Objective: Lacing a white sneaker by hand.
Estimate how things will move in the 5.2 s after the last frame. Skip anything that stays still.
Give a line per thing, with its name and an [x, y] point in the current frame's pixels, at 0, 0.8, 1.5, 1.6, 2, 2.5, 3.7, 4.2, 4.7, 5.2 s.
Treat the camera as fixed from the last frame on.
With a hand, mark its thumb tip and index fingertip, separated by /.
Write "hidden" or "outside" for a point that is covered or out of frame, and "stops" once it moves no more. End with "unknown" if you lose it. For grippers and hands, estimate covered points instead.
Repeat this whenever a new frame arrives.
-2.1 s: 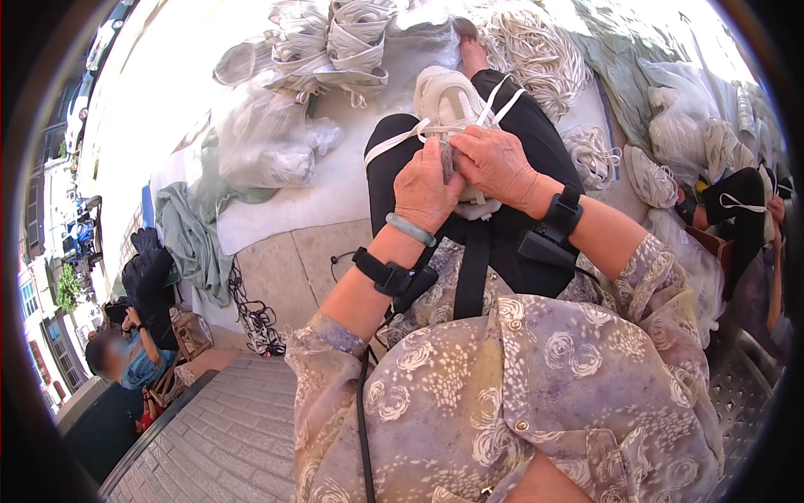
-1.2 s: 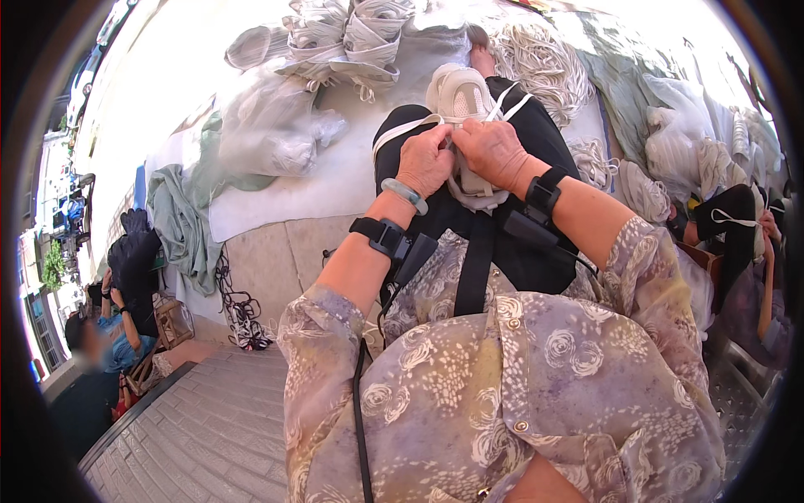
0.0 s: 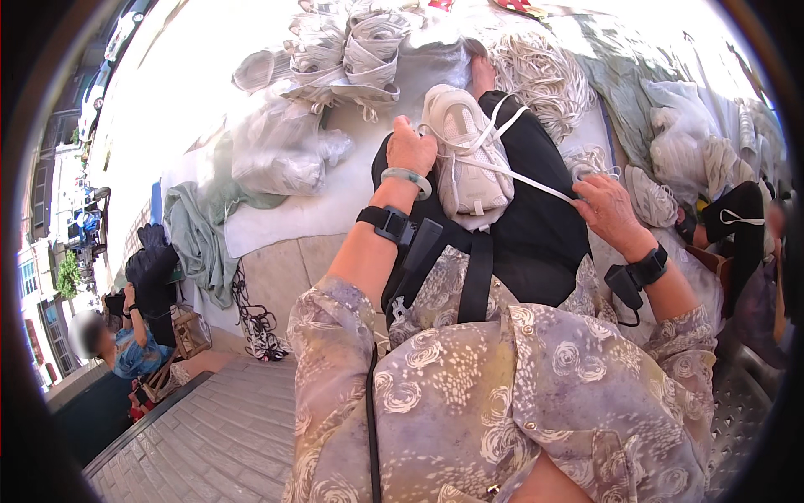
white flat shoelace: [470, 153] [474, 149] [467, 153] [472, 153] [480, 136] [479, 131] [449, 152] [470, 146] [462, 133] [470, 139]
left hand: [423, 135]/[408, 128] [450, 153]/[454, 155] [440, 166]/[437, 154] [451, 164]/[448, 155] [475, 163]/[473, 156] [477, 154]/[470, 151] [266, 309]/[261, 308] [443, 212]/[420, 188] [466, 193]/[442, 169] [450, 152]/[439, 156]
right hand: [580, 206]/[581, 194] [509, 189]/[511, 184] [562, 230]/[572, 211] [523, 209]/[534, 175] [489, 178]/[489, 144] [492, 158]/[495, 150] [499, 173]/[490, 145] [500, 160]/[488, 130] [489, 141]/[479, 109] [499, 130]/[495, 137]

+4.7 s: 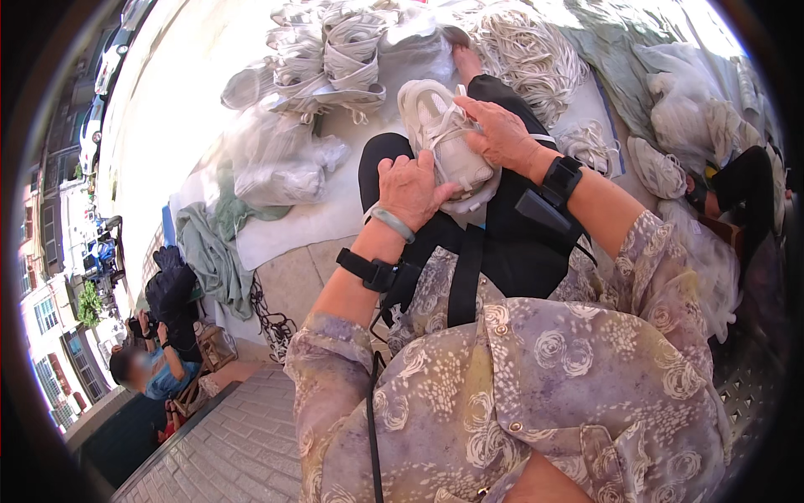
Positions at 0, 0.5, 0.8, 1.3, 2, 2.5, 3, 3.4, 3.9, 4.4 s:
left hand: [456, 188]/[429, 167] [435, 149]/[425, 154] [436, 149]/[430, 155] [434, 165]/[433, 167] [385, 227]/[384, 232] [384, 274]/[383, 277] [387, 309]/[388, 309] [356, 279]/[356, 281] [287, 208]/[288, 205] [318, 273]/[319, 270]
right hand: [474, 132]/[460, 101] [480, 121]/[478, 128] [470, 129]/[483, 132] [464, 134]/[483, 134] [459, 127]/[474, 131] [459, 122]/[461, 128] [455, 124]/[456, 128] [463, 122]/[466, 122] [486, 138]/[503, 138] [557, 132]/[554, 126]

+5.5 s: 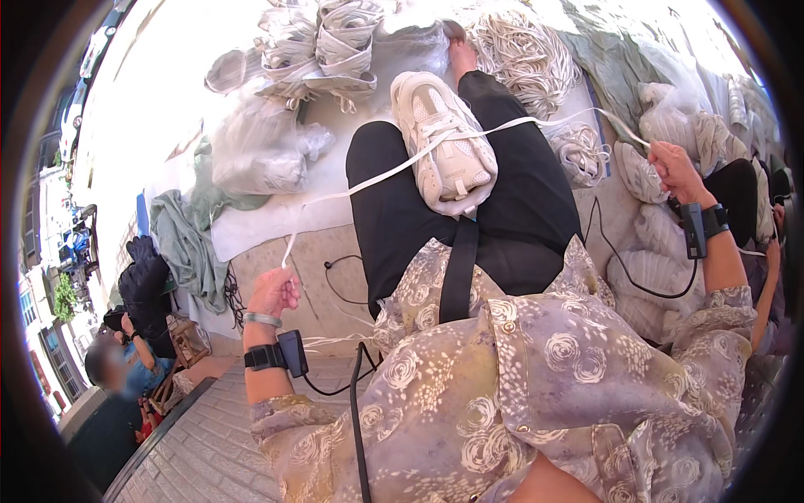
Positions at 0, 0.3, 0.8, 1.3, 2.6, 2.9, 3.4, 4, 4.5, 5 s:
left hand: [297, 267]/[303, 281] [420, 173]/[422, 186] [408, 135]/[414, 144] [447, 163]/[449, 158] [461, 162]/[459, 155] [462, 158]/[460, 152] [423, 135]/[425, 135] [422, 140]/[424, 149] [432, 140]/[416, 135] [441, 162]/[419, 144]
right hand: [681, 140]/[682, 153] [484, 147]/[487, 157] [482, 105]/[479, 108] [474, 123]/[478, 122] [477, 115]/[486, 117] [472, 113]/[475, 110] [470, 122]/[487, 117] [473, 138]/[496, 139] [473, 127]/[492, 132] [445, 147]/[447, 143]

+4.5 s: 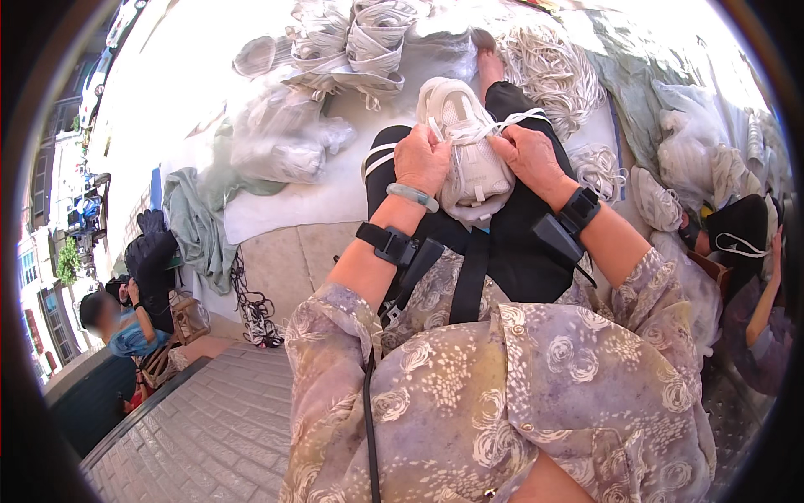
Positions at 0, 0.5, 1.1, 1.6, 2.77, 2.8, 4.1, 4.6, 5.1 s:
white flat shoelace: [466, 133] [464, 130] [457, 136] [469, 140] [467, 142] [466, 143] [489, 136] [478, 142] [465, 141]
left hand: [450, 147]/[434, 141] [459, 169]/[440, 149] [448, 164]/[445, 159] [456, 165]/[449, 152] [422, 125]/[437, 140] [427, 127]/[440, 143] [479, 153]/[475, 143] [407, 193]/[405, 188] [307, 259]/[303, 257]
right hand: [492, 139]/[507, 147] [467, 155]/[468, 151] [455, 157]/[457, 155] [637, 194]/[639, 198] [540, 184]/[539, 180] [556, 183]/[555, 179] [503, 160]/[494, 149] [505, 170]/[511, 136] [504, 152]/[515, 127]

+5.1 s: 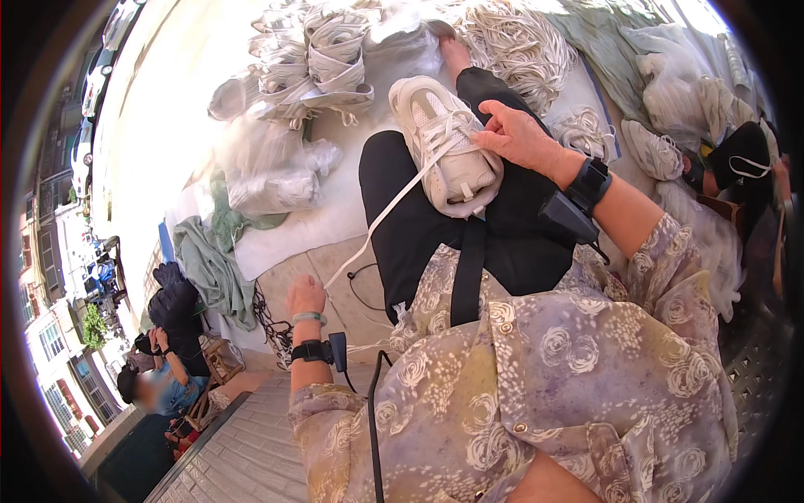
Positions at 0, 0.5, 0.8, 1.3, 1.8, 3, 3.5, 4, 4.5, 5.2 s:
left hand: [317, 286]/[312, 285] [424, 166]/[419, 147] [435, 170]/[435, 141] [430, 171]/[422, 144] [426, 166]/[416, 172] [434, 150]/[428, 137] [430, 151]/[426, 150] [432, 153]/[429, 154] [430, 144]/[425, 140] [426, 154]/[422, 145]
right hand: [475, 140]/[482, 111] [460, 122]/[456, 119] [481, 142]/[470, 137] [463, 118]/[459, 118] [453, 131]/[468, 133] [458, 141]/[453, 127] [456, 170]/[443, 139] [458, 172]/[445, 140] [459, 171]/[443, 142] [459, 166]/[453, 124]

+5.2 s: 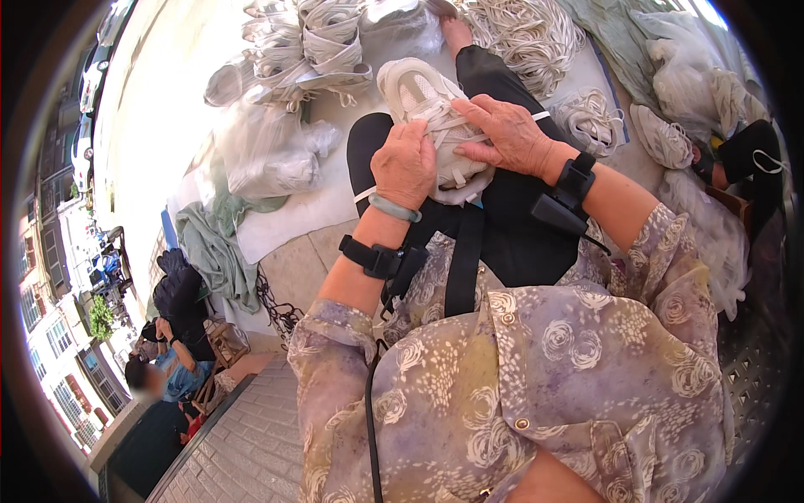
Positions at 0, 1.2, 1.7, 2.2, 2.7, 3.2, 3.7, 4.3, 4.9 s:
left hand: [427, 136]/[423, 127] [433, 163]/[420, 163] [437, 173]/[417, 156] [386, 184]/[387, 194] [376, 188]/[378, 194] [309, 257]/[305, 247] [276, 270]/[289, 284] [388, 112]/[401, 125] [399, 156]/[413, 166]
right hand: [461, 149]/[456, 106] [470, 124]/[461, 114] [468, 127]/[463, 111] [472, 140]/[464, 97] [499, 119]/[509, 119] [669, 97]/[666, 89] [686, 102]/[685, 118] [462, 95]/[465, 102] [475, 100]/[479, 106]

